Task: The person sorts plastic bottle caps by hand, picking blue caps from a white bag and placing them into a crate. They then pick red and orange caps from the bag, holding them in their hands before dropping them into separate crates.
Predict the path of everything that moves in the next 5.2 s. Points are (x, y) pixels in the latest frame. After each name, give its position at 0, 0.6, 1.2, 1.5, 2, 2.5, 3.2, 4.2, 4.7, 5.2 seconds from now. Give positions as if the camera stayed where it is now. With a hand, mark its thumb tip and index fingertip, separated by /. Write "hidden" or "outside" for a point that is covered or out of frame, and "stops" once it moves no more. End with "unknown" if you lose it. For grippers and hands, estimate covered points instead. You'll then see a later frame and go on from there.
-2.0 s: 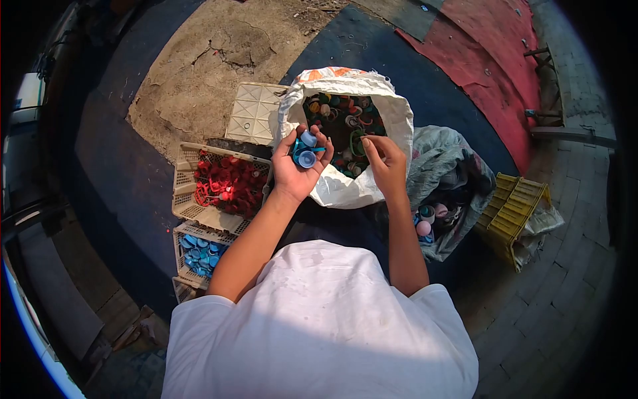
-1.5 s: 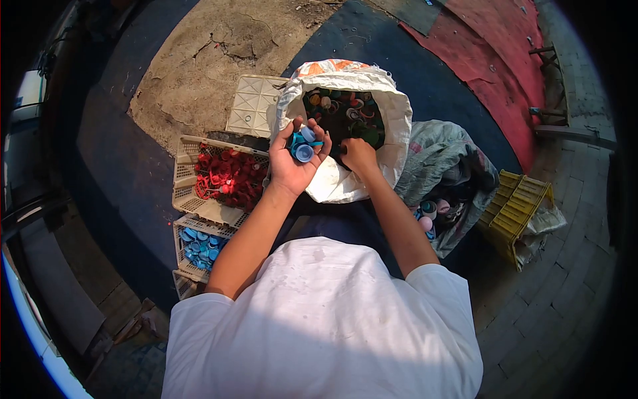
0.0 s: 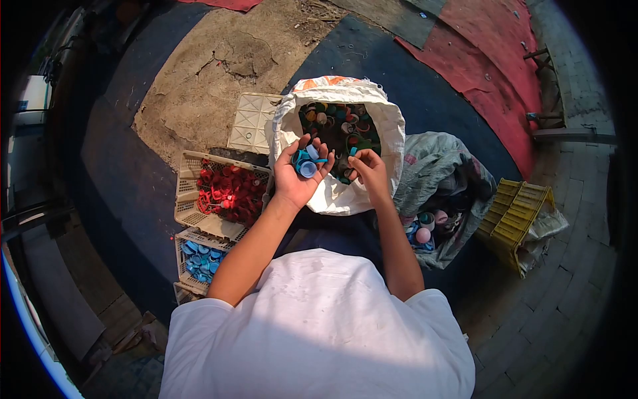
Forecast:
handful of blue bottle caps: (307, 162) (304, 160) (301, 162) (301, 163) (304, 157) (311, 154) (242, 192) (195, 317) (206, 314) (204, 303)
left hand: (297, 143)/(305, 138) (296, 140)/(306, 138) (294, 142)/(304, 141) (292, 142)/(301, 139) (295, 137)/(305, 132) (291, 129)/(310, 121) (210, 196)/(218, 172) (185, 326)/(181, 315) (199, 320)/(196, 310) (196, 315)/(196, 305)
right hand: (352, 158)/(355, 158) (321, 168)/(321, 160) (333, 120)/(347, 113) (336, 115)/(348, 113) (320, 173)/(312, 142) (349, 132)/(332, 109) (259, 163)/(242, 148) (188, 302)/(185, 298) (198, 302)/(197, 306) (195, 296)/(198, 294)

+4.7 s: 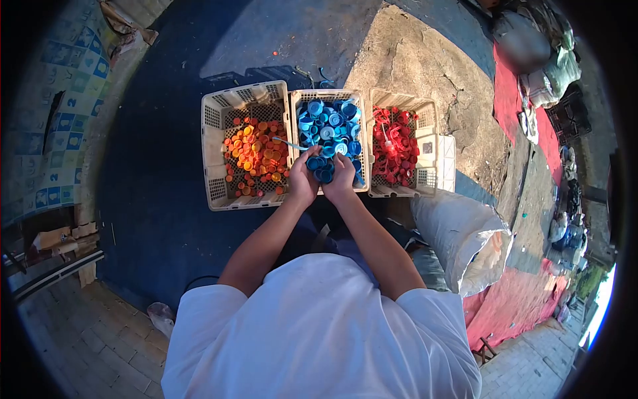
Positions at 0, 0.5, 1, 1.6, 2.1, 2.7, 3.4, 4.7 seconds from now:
white woven bag of mixed caps: (467, 241) (467, 241) (467, 241) (467, 241) (467, 241) (467, 248) (466, 249) (479, 254)
left hand: (302, 153)/(316, 146) (300, 142)/(312, 139) (296, 139)/(309, 136) (338, 142)/(353, 144) (435, 197)/(438, 203) (490, 268)/(490, 267) (477, 275)/(478, 274) (499, 258)/(496, 262)
right hand: (341, 154)/(326, 149) (340, 145)/(328, 141) (346, 151)/(335, 151) (403, 197)/(395, 189) (438, 246)/(435, 241) (477, 298)/(478, 295) (465, 274)/(462, 274) (457, 269)/(455, 270)

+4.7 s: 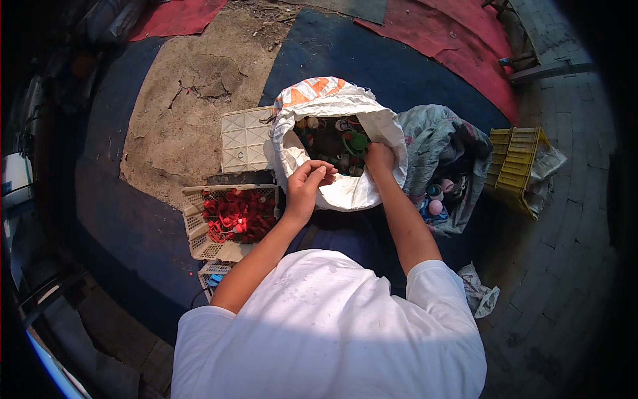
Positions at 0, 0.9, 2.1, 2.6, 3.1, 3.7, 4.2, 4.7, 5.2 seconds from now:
handful of red bottle caps: hidden hidden (359, 154) hidden hidden hidden hidden hidden (325, 159)
left hand: (322, 167)/(331, 167) (321, 168)/(330, 167) (338, 153)/(340, 141) (328, 149)/(334, 153) (338, 149)/(342, 150) (344, 153)/(345, 152) (354, 172)/(352, 167) (354, 165)/(352, 162) (326, 135)/(337, 135)
right hand: (369, 152)/(370, 152) (368, 152)/(372, 150) (363, 153)/(361, 152) (381, 143)/(400, 134) (422, 135)/(425, 126) (336, 121)/(331, 110) (340, 81)/(334, 84) (369, 131)/(379, 130) (358, 126)/(364, 127)

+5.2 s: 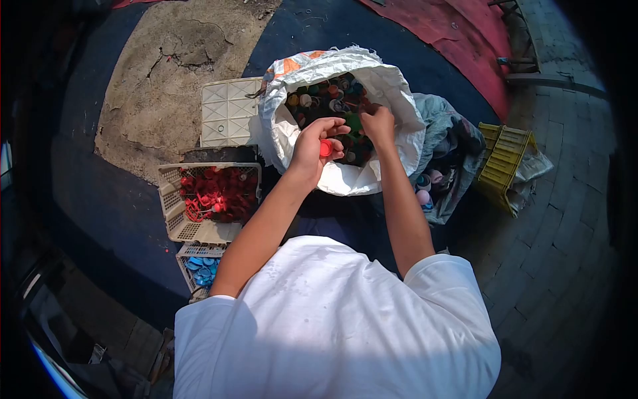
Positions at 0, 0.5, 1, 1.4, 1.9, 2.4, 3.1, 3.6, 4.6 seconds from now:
handful of red bottle caps: (325, 149) (343, 133) (325, 139) (330, 145) (327, 149) (327, 149) (333, 155) (337, 172) (314, 182)
left hand: (329, 122)/(341, 123) (336, 106)/(354, 109) (311, 115)/(330, 108) (320, 122)/(341, 116) (319, 128)/(336, 121) (319, 129)/(335, 123) (323, 133)/(335, 126) (321, 144)/(336, 132) (288, 159)/(309, 148)
right hand: (357, 111)/(362, 111) (349, 148)/(347, 134) (358, 103)/(360, 95) (337, 82)/(343, 73) (338, 67)/(342, 54) (335, 60)/(342, 54) (371, 121)/(372, 113) (357, 184)/(360, 167) (306, 63)/(310, 53)

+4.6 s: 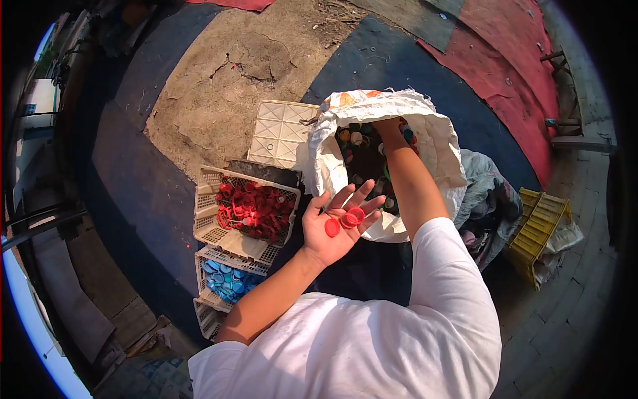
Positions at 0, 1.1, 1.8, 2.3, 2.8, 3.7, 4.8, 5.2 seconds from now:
handful of red bottle caps: (346, 220) (381, 212) (367, 224) (359, 228) (357, 222) (353, 217) (353, 196) (358, 192)
left hand: (326, 192)/(349, 186) (376, 180)/(400, 171) (359, 195)/(380, 187) (350, 199)/(370, 192) (348, 194)/(369, 186) (344, 187)/(366, 182) (347, 169)/(366, 164) (355, 165)/(375, 161)
right hand: (363, 101)/(369, 92) (422, 210)/(424, 199) (410, 164)/(410, 155) (370, 139)/(367, 135) (367, 144)/(367, 136) (391, 133)/(391, 134) (425, 180)/(425, 178) (420, 188)/(428, 185)

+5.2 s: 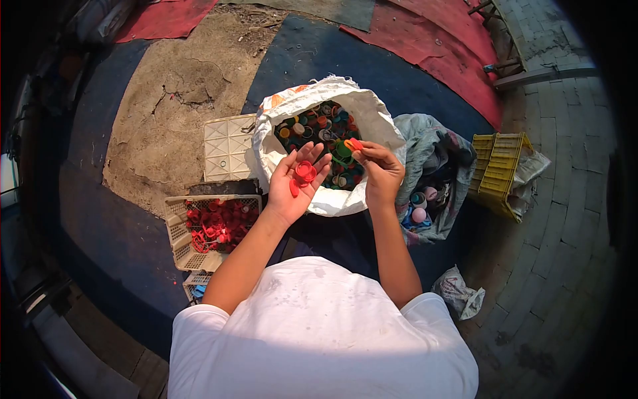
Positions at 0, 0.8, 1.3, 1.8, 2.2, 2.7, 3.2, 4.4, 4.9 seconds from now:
handful of red bottle caps: (303, 176) (316, 177) (315, 175) (307, 176) (299, 175) (291, 178) (292, 176) (295, 169) (298, 170)
orange bottle cap: (349, 146) (336, 157) hidden hidden hidden hidden hidden hidden hidden
orange plastic ring and blue cap: hidden hidden hidden hidden hidden hidden hidden (339, 138) (328, 147)
left hand: (294, 153)/(310, 145) (313, 156)/(329, 152) (310, 155)/(326, 152) (301, 151)/(321, 144) (289, 153)/(307, 143) (281, 159)/(299, 148) (283, 158)/(301, 148) (288, 151)/(304, 143) (290, 152)/(305, 145)
right hand: (356, 156)/(361, 151) (350, 162)/(352, 157) (356, 162)/(360, 157) (313, 191)/(312, 187) (345, 133)/(347, 125) (340, 139)/(342, 126) (343, 137)/(341, 128) (335, 140)/(337, 137) (325, 150)/(327, 149)

